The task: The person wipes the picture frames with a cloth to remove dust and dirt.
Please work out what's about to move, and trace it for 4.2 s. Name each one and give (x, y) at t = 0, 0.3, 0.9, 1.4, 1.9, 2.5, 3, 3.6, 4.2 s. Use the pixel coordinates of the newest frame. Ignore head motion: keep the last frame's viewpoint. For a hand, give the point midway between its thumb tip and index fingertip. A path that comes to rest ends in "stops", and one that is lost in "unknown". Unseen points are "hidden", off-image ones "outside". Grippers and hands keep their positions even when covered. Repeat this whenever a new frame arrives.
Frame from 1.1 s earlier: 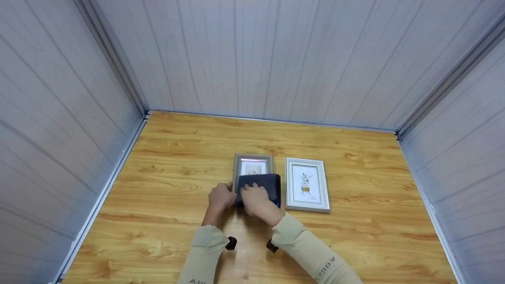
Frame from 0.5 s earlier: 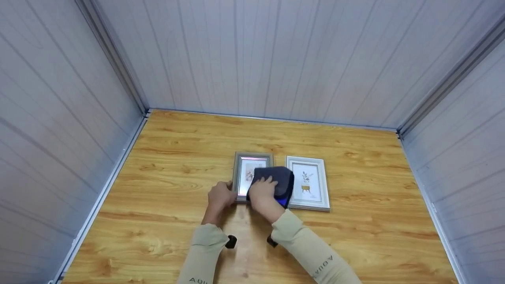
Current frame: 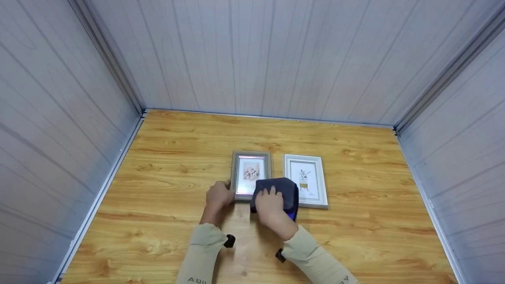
dark gray and blue folded cloth: (275, 197) (274, 182) (277, 194) (276, 168) (275, 182) (275, 189) (266, 192) (274, 193) (277, 164)
right hand: (257, 201) (257, 184) (259, 198) (258, 171) (258, 184) (256, 193) (246, 199) (252, 201) (257, 166)

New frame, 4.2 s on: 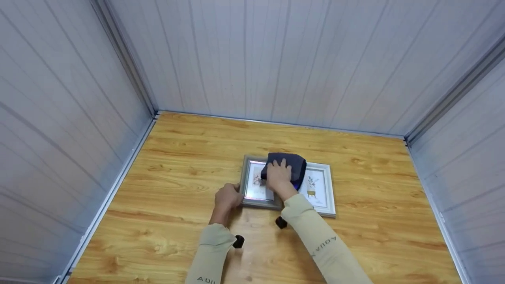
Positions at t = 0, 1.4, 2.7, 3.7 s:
dark gray and blue folded cloth: (285, 170) (282, 170) (268, 172) (293, 215)
right hand: (265, 172) (262, 172) (250, 174) (287, 218)

